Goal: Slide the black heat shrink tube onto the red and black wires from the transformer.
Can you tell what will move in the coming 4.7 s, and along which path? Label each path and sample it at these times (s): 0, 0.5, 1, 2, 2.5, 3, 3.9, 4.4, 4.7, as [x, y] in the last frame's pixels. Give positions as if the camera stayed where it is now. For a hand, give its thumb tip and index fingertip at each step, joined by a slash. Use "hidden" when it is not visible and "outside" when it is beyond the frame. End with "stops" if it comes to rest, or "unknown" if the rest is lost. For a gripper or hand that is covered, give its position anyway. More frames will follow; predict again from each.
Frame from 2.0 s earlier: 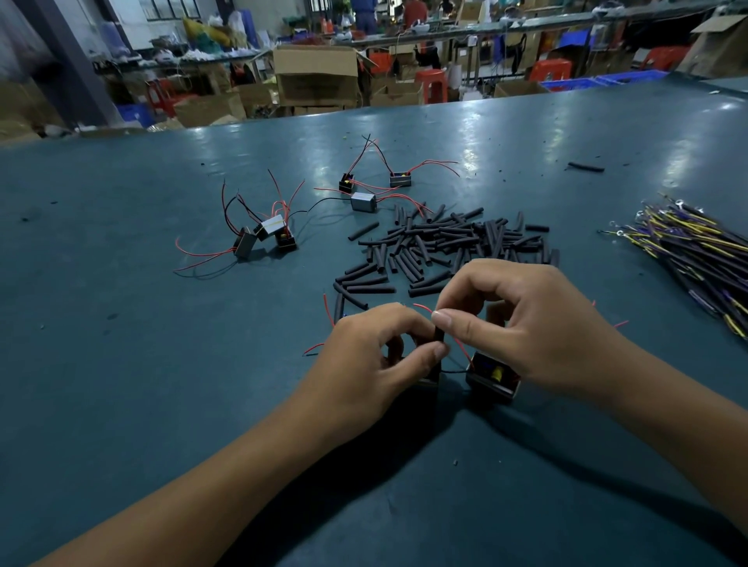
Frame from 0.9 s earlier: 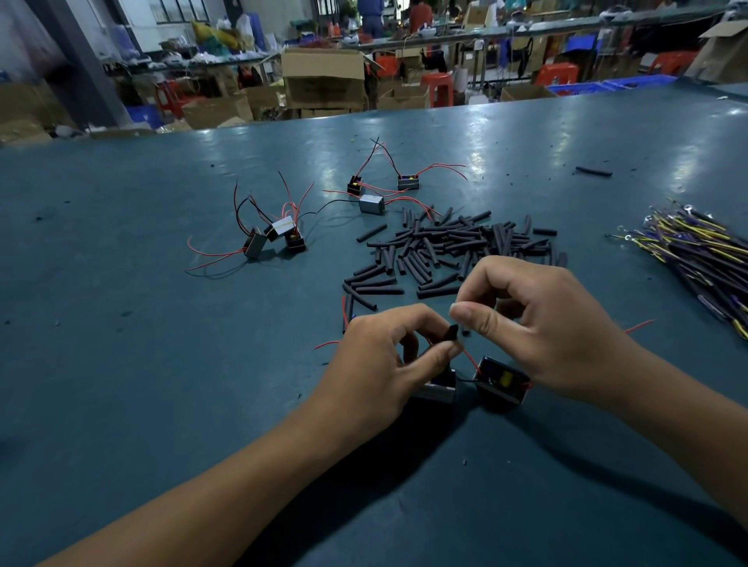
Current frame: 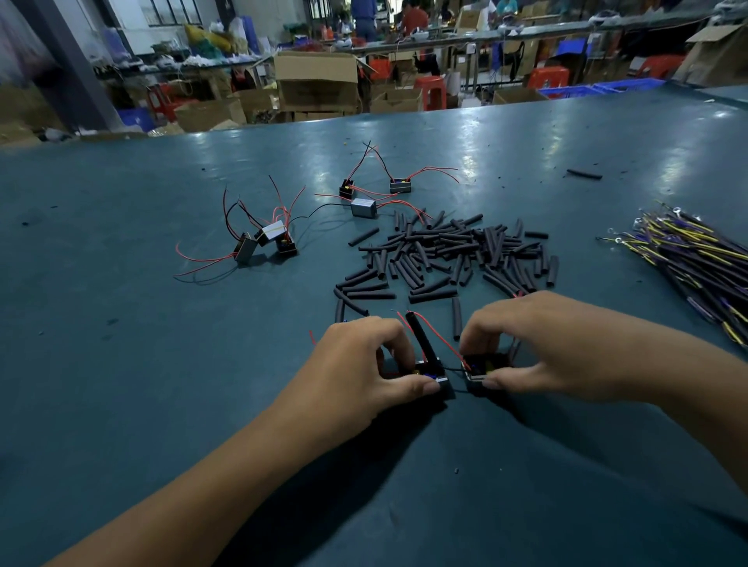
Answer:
small black transformer module: [430, 376] [422, 377] [416, 379] [413, 380] [414, 384] stops
black heat shrink tube: [421, 337] [415, 327] [414, 337] [421, 349] [428, 355] [429, 359] stops
black heat shrink tube: hidden hidden hidden hidden hidden [526, 290] [484, 272] [474, 289] [467, 297]
left hand: [440, 386]/[407, 370] [394, 341]/[412, 344] [425, 325]/[419, 341] [427, 320]/[439, 321] [439, 329]/[437, 332] [442, 333]/[440, 335] [436, 337]/[441, 336] stops
right hand: [475, 383]/[467, 362] [451, 310]/[451, 317] [429, 353]/[421, 352] [526, 311]/[525, 302] [523, 292]/[536, 290] [510, 291]/[521, 289] [511, 256]/[500, 256] [497, 269]/[487, 269] [487, 279]/[477, 280]

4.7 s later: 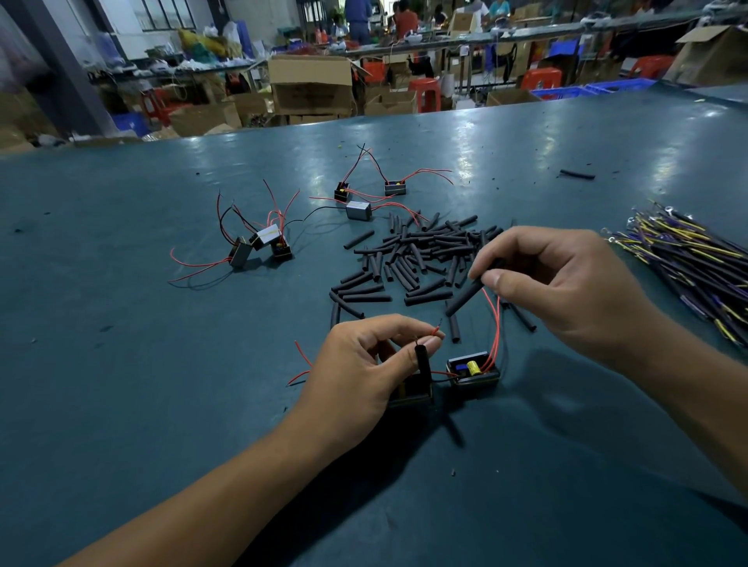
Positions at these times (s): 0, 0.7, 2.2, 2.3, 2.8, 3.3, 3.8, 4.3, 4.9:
small black transformer module: [413, 392] [412, 391] [436, 386] [435, 389] [431, 392] [424, 377] [420, 380] [424, 383] [426, 383]
black heat shrink tube: [464, 298] [453, 310] [424, 325] [423, 330] [421, 336] [403, 329] [408, 323] [426, 332] [432, 335]
left hand: [434, 339]/[440, 336] [435, 340]/[439, 338] [430, 347]/[430, 345] [430, 351]/[430, 348] [428, 354]/[426, 350] [424, 349]/[412, 350] [425, 340]/[418, 345] [441, 357]/[433, 357] [449, 353]/[444, 349]
right hand: [484, 280]/[474, 281] [464, 293]/[465, 294] [465, 370]/[456, 364] [454, 367]/[450, 365] [441, 371]/[444, 369] [437, 351]/[442, 355] [440, 359]/[444, 360] [436, 317]/[438, 314] [431, 309]/[439, 315]

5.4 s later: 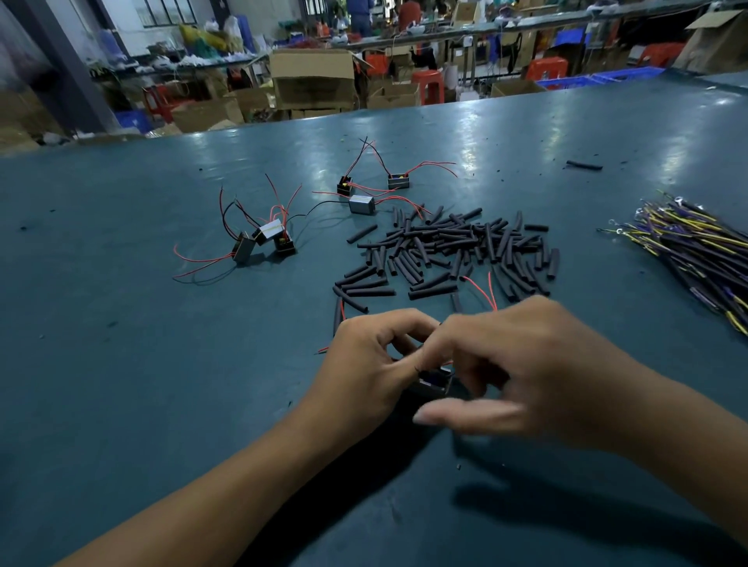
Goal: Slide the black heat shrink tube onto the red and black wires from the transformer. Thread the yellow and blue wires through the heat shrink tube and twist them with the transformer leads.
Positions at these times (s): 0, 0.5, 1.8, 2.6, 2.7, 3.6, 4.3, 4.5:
small black transformer module: [435, 381] [434, 384] [440, 391] [423, 383] [413, 380] [432, 372] [424, 345] [419, 343]
black heat shrink tube: [436, 358] [448, 351] [454, 340] [442, 332] [432, 329] [434, 323] [424, 306] [418, 306]
black heat shrink tube: [439, 325] [442, 322] [437, 317] [420, 309] [411, 305] [425, 334] [408, 290] [406, 289]
left hand: [448, 358]/[453, 354] [445, 332]/[461, 316] [459, 356]/[449, 353] [442, 346]/[434, 344] [434, 345]/[424, 343] [436, 352]/[431, 318] [429, 336]/[407, 312] [421, 340]/[401, 330]
right hand: [419, 401]/[430, 366] [441, 329]/[463, 334] [450, 316]/[468, 330] [454, 309]/[472, 319] [455, 304]/[471, 316] [690, 259]/[706, 242] [536, 218]/[523, 232] [538, 214]/[521, 228]

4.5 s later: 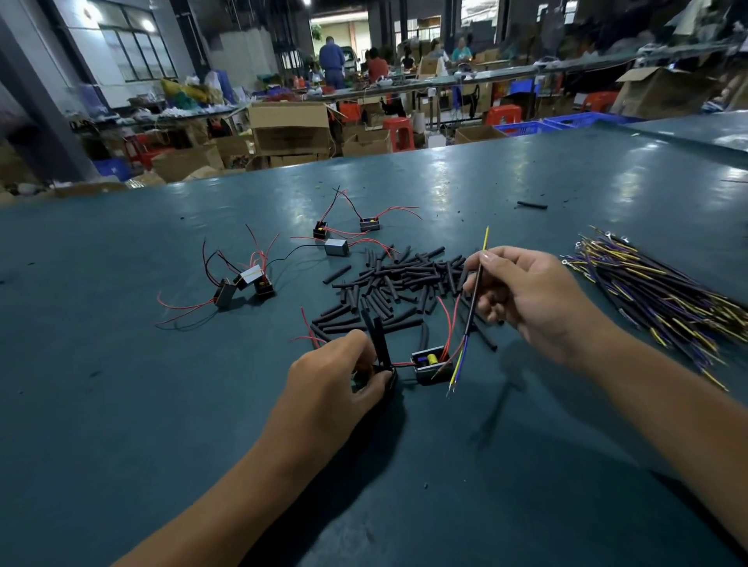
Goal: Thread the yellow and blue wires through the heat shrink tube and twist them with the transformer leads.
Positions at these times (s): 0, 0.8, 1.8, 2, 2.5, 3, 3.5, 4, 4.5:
black heat shrink tube: [382, 343] [367, 330] stops
black-sleeved cable with yellow and blue wires: [471, 310] [474, 331] [432, 341] [434, 342] [427, 354] [427, 353] [427, 357] [445, 348] [444, 349]
left hand: [387, 373]/[368, 365] [409, 365]/[409, 356] [395, 354]/[394, 365] [392, 359]/[400, 367] [396, 350]/[394, 357] [390, 349]/[393, 359] [384, 347]/[384, 363] [398, 359]/[368, 376] [398, 354]/[394, 357]
right hand: [481, 256]/[467, 269] [460, 270]/[442, 283] [422, 337]/[418, 344] [425, 337]/[422, 344] [416, 356]/[415, 357] [415, 352]/[416, 359] [412, 361]/[414, 362] [414, 350]/[421, 343] [409, 353]/[418, 347]

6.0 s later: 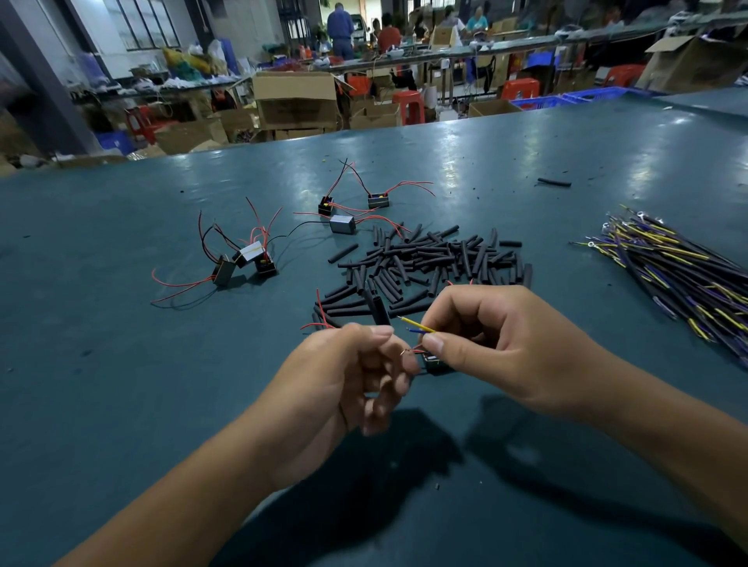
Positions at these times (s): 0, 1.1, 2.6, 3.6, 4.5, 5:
black-sleeved cable with yellow and blue wires: [450, 338] [446, 355] [449, 343] [447, 331] [447, 335] [445, 342]
left hand: [394, 344]/[414, 372] [389, 369]/[389, 397] [409, 358]/[411, 388] [401, 342]/[420, 377] [398, 341]/[413, 376] [393, 354]/[401, 381]
right hand: [422, 344]/[429, 353] [416, 366]/[422, 373] [430, 352]/[436, 355] [426, 340]/[431, 347] [421, 345]/[431, 353] [413, 351]/[429, 364]

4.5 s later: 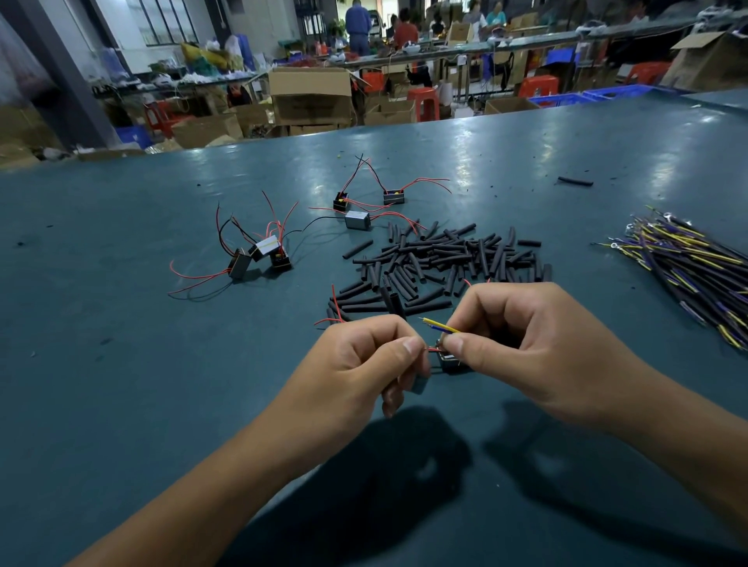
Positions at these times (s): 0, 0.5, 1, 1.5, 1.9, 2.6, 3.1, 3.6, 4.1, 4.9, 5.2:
black heat shrink tube: [397, 305] [397, 305] [397, 305] [397, 305] [397, 305] [397, 305] [397, 305] [397, 305] [397, 305] [407, 312] [398, 322]
black heat shrink tube: [388, 302] [388, 302] [388, 302] [388, 302] [388, 302] [388, 302] [388, 302] [388, 302] [388, 302] [408, 294] [416, 326]
black-sleeved cable with yellow and blue wires: [467, 334] [465, 341] [463, 343] [467, 337] [471, 332] [461, 343] [456, 344] [457, 349] [477, 325] [464, 336] [462, 343]
left hand: [416, 339]/[431, 376] [411, 352]/[419, 379] [415, 361]/[424, 393] [419, 348]/[419, 381] [414, 346]/[423, 378] [418, 337]/[418, 346] [408, 334]/[409, 341] [409, 337]/[411, 339] [290, 299]/[298, 302] [409, 325]/[411, 315] [417, 345]/[409, 337]
right hand: [441, 344]/[450, 352] [432, 350]/[448, 364] [447, 326]/[454, 340] [448, 328]/[462, 340] [442, 333]/[456, 335] [435, 346]/[443, 352] [434, 346]/[444, 362] [438, 352]/[445, 367] [446, 318]/[464, 341] [409, 344]/[416, 338] [416, 354]/[429, 356]

